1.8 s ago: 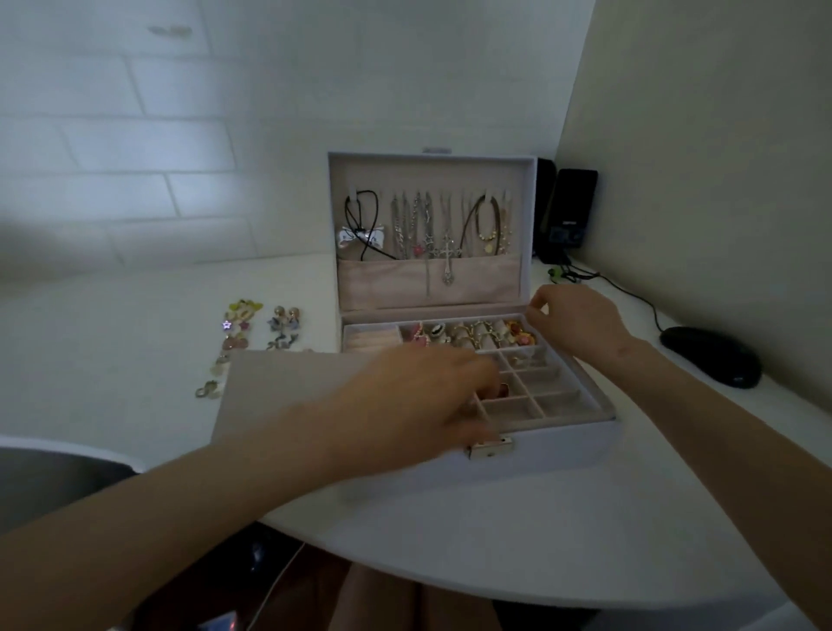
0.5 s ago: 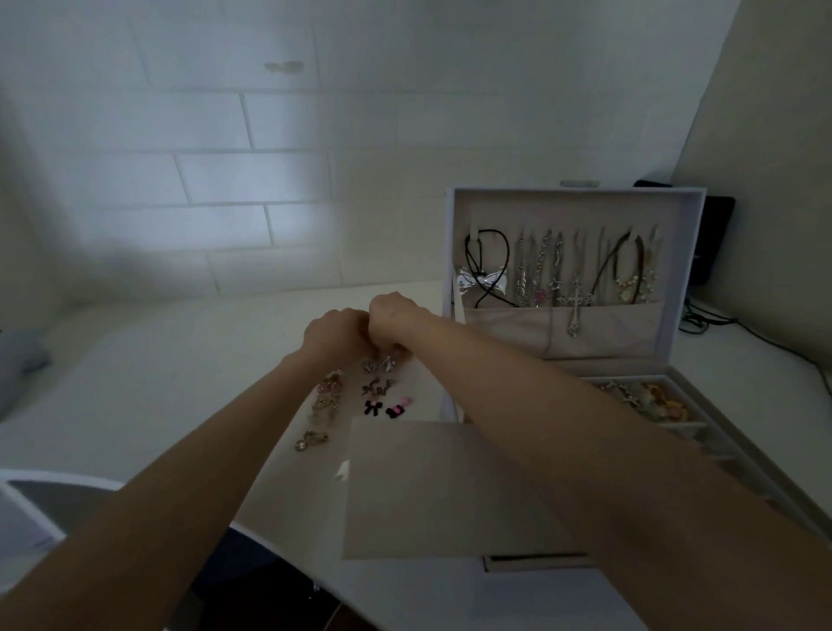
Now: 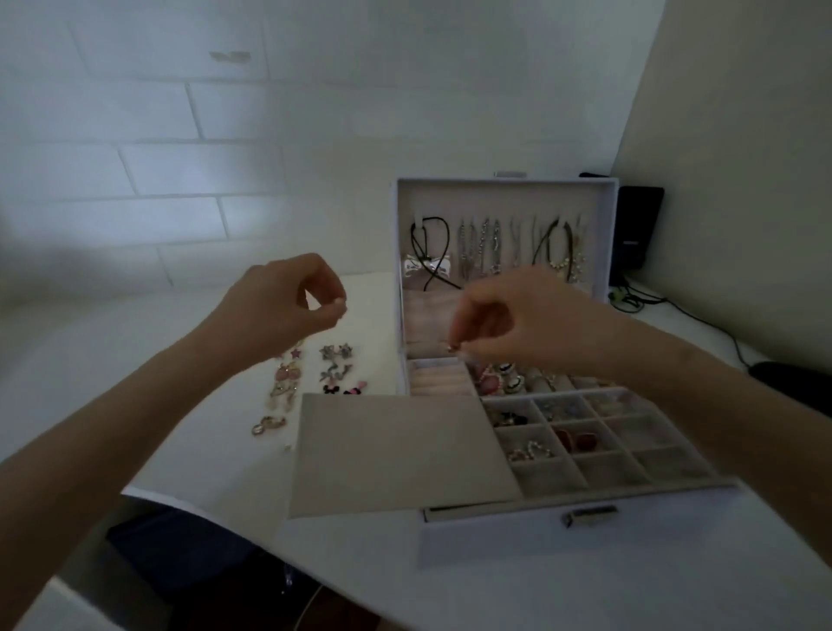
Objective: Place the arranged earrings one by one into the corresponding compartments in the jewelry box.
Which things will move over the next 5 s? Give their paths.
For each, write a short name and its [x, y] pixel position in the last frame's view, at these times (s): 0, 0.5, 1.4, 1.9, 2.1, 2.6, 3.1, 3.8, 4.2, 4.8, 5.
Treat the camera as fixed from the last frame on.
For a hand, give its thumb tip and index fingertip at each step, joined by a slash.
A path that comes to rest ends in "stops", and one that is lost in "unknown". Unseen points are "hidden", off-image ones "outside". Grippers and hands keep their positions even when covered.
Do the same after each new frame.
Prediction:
gold ball earring: [341, 306] [595, 380] [633, 437] [633, 437] [633, 437] [633, 437] hidden hidden hidden hidden hidden
gold ball earring: [452, 347] [640, 433] [656, 438] [656, 438] [656, 438] [656, 438] hidden hidden hidden hidden hidden
silver triangular earring: [328, 351] [328, 351] hidden hidden hidden [310, 322] [326, 267] [559, 475] [540, 485] hidden hidden
silver triangular earring: [345, 351] [345, 351] [345, 351] [345, 351] [345, 351] [370, 344] [414, 331] [567, 474] hidden hidden hidden
left hand: [348, 305]/[346, 300] [597, 374]/[598, 366] [548, 322]/[539, 317] [337, 345]/[331, 341] [328, 348]/[325, 348] [307, 318]/[298, 321] [325, 261]/[315, 265] [563, 473]/[565, 467] [557, 453]/[563, 446] [555, 469]/[552, 460] [555, 476]/[565, 475]
right hand: [455, 355]/[446, 347] [639, 440]/[630, 428] [583, 359]/[583, 359] [352, 312]/[333, 318] [340, 313]/[330, 314] [349, 333]/[342, 335] [410, 336]/[411, 328] [555, 475]/[548, 468] [546, 476]/[539, 474] [549, 471]/[555, 472] [551, 470]/[555, 473]

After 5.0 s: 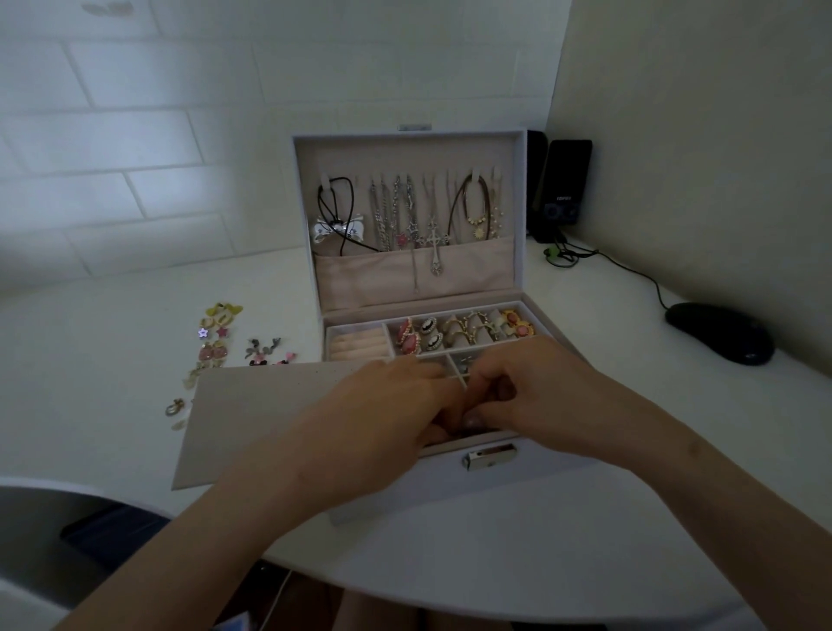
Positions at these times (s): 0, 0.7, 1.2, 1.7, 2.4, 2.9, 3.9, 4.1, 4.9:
small silver earring: [254, 346] [254, 346] [254, 346] [254, 346] [254, 346] [247, 342] [480, 371] [492, 385] [505, 388]
small silver earring: [273, 343] [273, 343] [273, 343] [273, 343] [273, 343] [265, 348] [507, 406] [514, 415] [515, 387]
left hand: [455, 421]/[466, 419] [444, 414]/[452, 399] [432, 387]/[461, 379] [425, 380]/[418, 366] [253, 328]/[247, 323] [251, 328]/[243, 322] [491, 367]/[484, 365] [498, 382]/[500, 373] [508, 390]/[502, 379]
right hand: [455, 417]/[456, 419] [455, 411]/[459, 408] [463, 404]/[470, 402] [460, 374]/[468, 378] [263, 290]/[260, 309] [268, 340]/[261, 319] [508, 412]/[504, 406] [515, 415]/[504, 411] [510, 392]/[515, 384]

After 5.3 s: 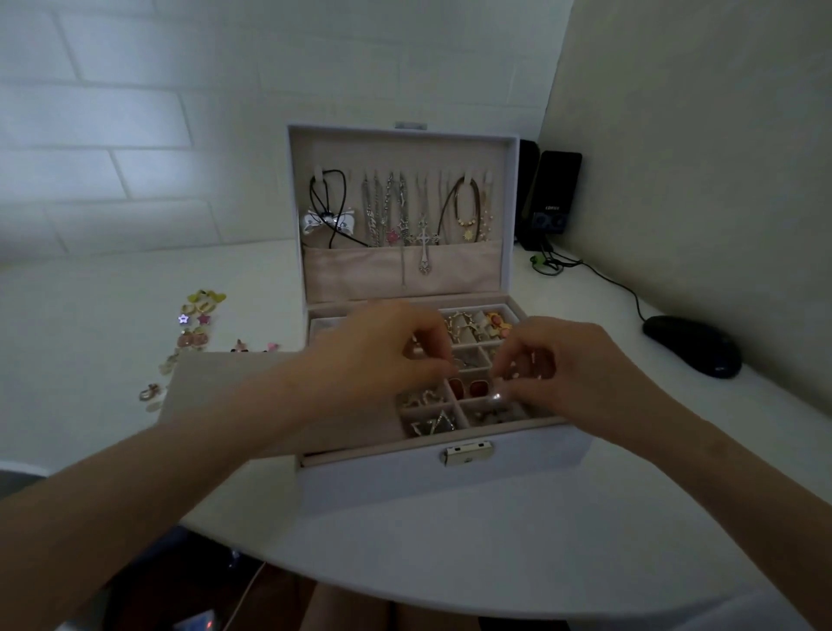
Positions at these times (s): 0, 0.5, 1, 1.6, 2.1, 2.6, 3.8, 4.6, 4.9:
black and pink earring: [270, 347] [270, 347] [273, 346] [259, 316] [298, 277] [420, 311] [545, 407] stops
black and pink earring: [239, 347] [239, 347] [239, 347] [239, 347] [239, 347] [245, 351] [533, 367] stops
left hand: [458, 370]/[453, 366] [237, 352]/[230, 329] [276, 351]/[258, 338] [267, 323]/[250, 313] [292, 276]/[298, 277] [259, 347]/[242, 336] [545, 355]/[548, 344] [538, 357]/[524, 351] [542, 351]/[526, 348]
right hand: [487, 396]/[496, 381] [311, 301]/[316, 299] [289, 303]/[293, 300] [318, 303]/[320, 301] [305, 289]/[314, 278] [418, 315]/[422, 307] [535, 399]/[549, 395] [542, 395]/[523, 393] [546, 401]/[526, 402]

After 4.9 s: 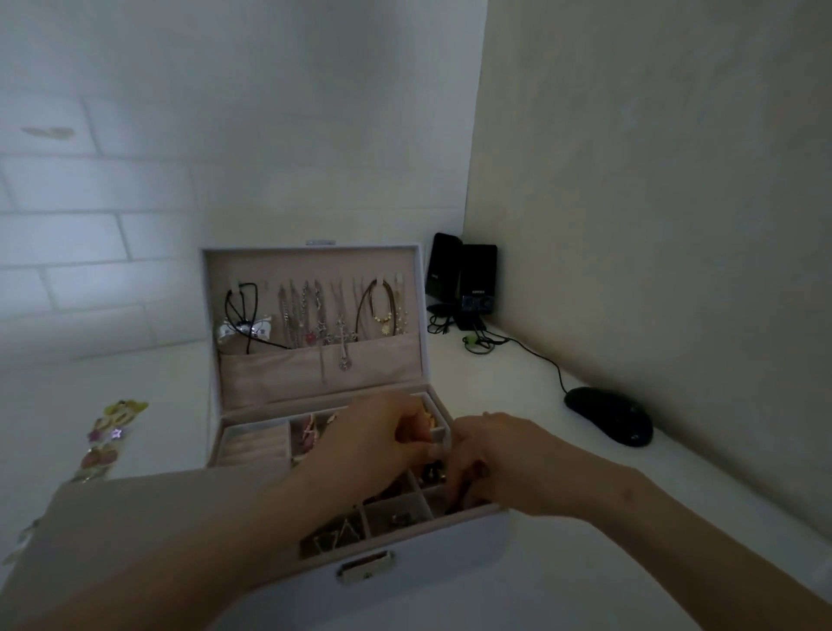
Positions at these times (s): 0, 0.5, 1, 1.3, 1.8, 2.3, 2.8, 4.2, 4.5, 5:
beige compartment cover flap: [143, 520] [143, 520] [143, 520] [143, 520] [143, 520] [143, 520] [143, 520] [226, 454] [333, 428] [388, 467]
black and pink earring: [435, 466] [443, 451] [438, 492] [438, 494] [446, 500] [453, 506] [455, 513] hidden hidden hidden
left hand: [446, 445]/[428, 445] [448, 436]/[449, 422] [399, 438]/[405, 441] [406, 452]/[407, 461] [411, 526]/[412, 506] [410, 512]/[450, 497] [395, 535]/[453, 508] outside outside/[332, 599] outside/[331, 569]
right hand: [456, 496]/[437, 499] [439, 458]/[437, 434] [443, 488]/[436, 480] [442, 487]/[433, 484] [425, 500]/[434, 491] [450, 466]/[448, 478] [457, 473]/[442, 485] [507, 429]/[491, 414] [525, 409]/[491, 409] [452, 467]/[440, 425]

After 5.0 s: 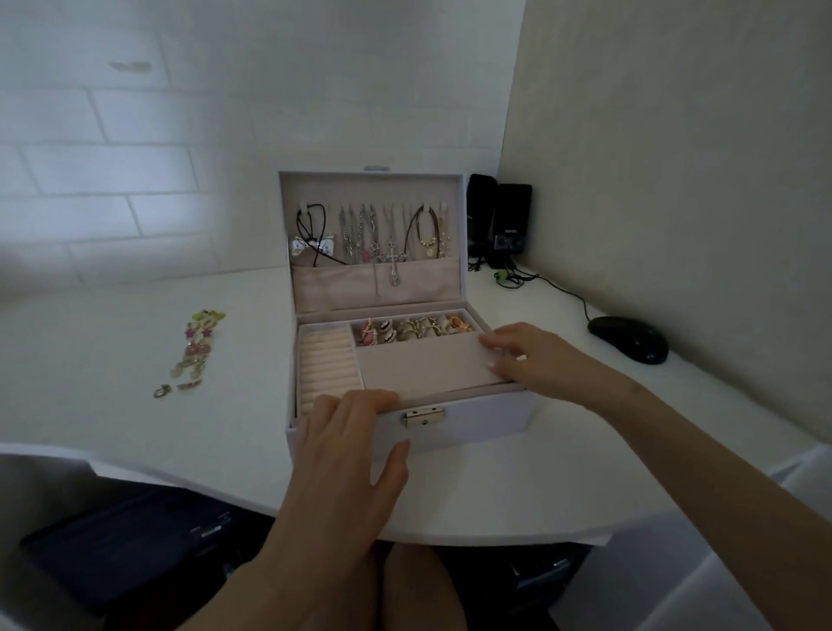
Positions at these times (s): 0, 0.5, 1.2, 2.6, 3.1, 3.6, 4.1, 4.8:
white jewelry box: [390, 315] [390, 315] [386, 292] [376, 280] stops
beige compartment cover flap: [432, 366] [430, 336] stops
yellow earring: [204, 314] [204, 314] [204, 314] [204, 278] [313, 261] [314, 266] [328, 295] hidden
yellow earring: [218, 315] [218, 315] [218, 315] [212, 276] [321, 263] [335, 267] [336, 291] hidden
left hand: [406, 444]/[402, 404] [300, 364]/[273, 319] [306, 334]/[301, 306] [214, 279]/[202, 282] [326, 269]/[316, 259] [322, 278]/[318, 264] [326, 311]/[316, 305] [319, 317]/[313, 308]
right hand: [488, 361]/[478, 332] [491, 343]/[492, 318] [492, 317]/[473, 319] [313, 276]/[301, 271] [324, 273]/[328, 264] [335, 272]/[335, 264] [337, 285]/[337, 285] [340, 290]/[338, 293]

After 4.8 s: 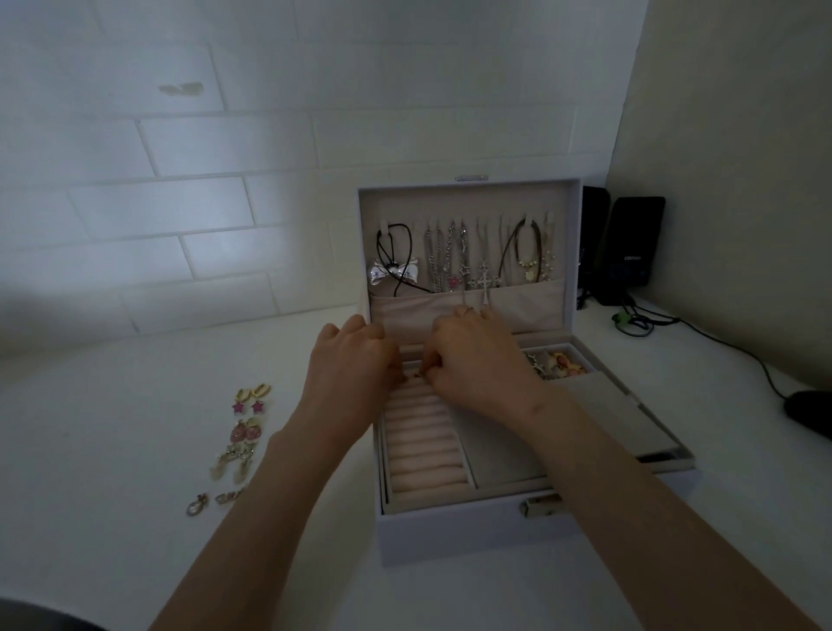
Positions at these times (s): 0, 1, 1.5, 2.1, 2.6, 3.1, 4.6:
gold hoop earring: [242, 394] [242, 394] [242, 394] [242, 394] [242, 394] [253, 388] [402, 356]
gold hoop earring: [260, 390] [260, 390] [260, 390] [260, 390] [260, 390] [267, 383] [414, 373]
left hand: [394, 389]/[387, 379] [407, 366]/[391, 358] [390, 357]/[404, 359] [387, 357]/[392, 337] [255, 388]/[227, 380] [276, 389]/[259, 387] [389, 349]/[395, 345]
right hand: [424, 358]/[419, 358] [416, 368]/[408, 363] [421, 362]/[410, 362] [437, 347]/[404, 341] [397, 318]/[369, 321] [391, 336]/[366, 342] [423, 366]/[408, 366]

